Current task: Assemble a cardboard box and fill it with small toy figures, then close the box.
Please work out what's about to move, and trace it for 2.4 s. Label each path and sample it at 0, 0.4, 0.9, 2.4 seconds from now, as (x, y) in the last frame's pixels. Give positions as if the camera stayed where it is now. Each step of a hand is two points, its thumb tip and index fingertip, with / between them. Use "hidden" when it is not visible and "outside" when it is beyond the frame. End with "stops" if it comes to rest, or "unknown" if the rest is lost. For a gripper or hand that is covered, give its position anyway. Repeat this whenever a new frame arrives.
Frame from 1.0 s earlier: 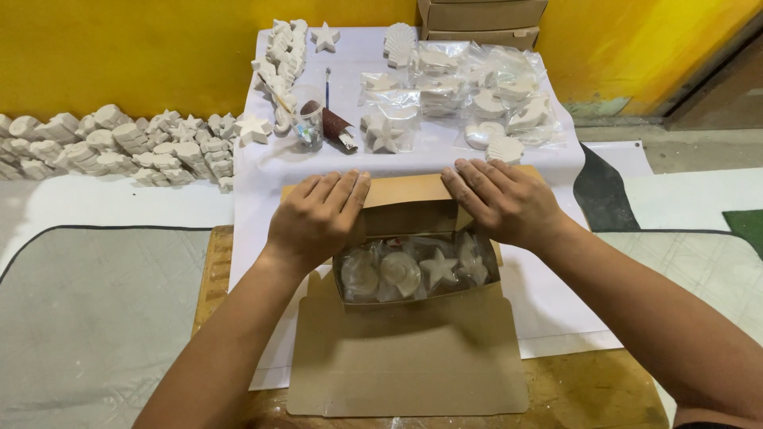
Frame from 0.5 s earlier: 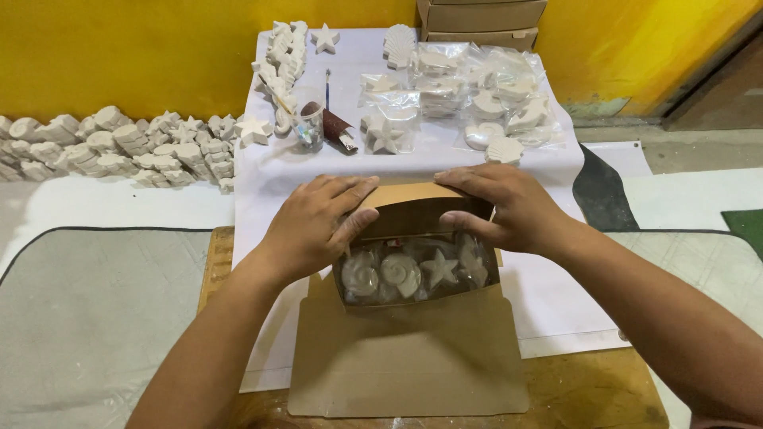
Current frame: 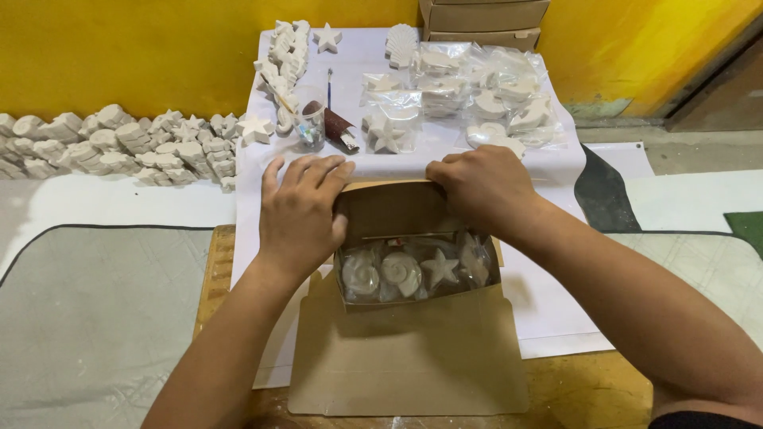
left hand: (333, 210)/(350, 168) (319, 204)/(284, 171) (333, 203)/(321, 175) (338, 207)/(344, 188)
right hand: (449, 182)/(439, 185) (425, 174)/(420, 172) (399, 180)/(403, 173) (444, 174)/(439, 168)

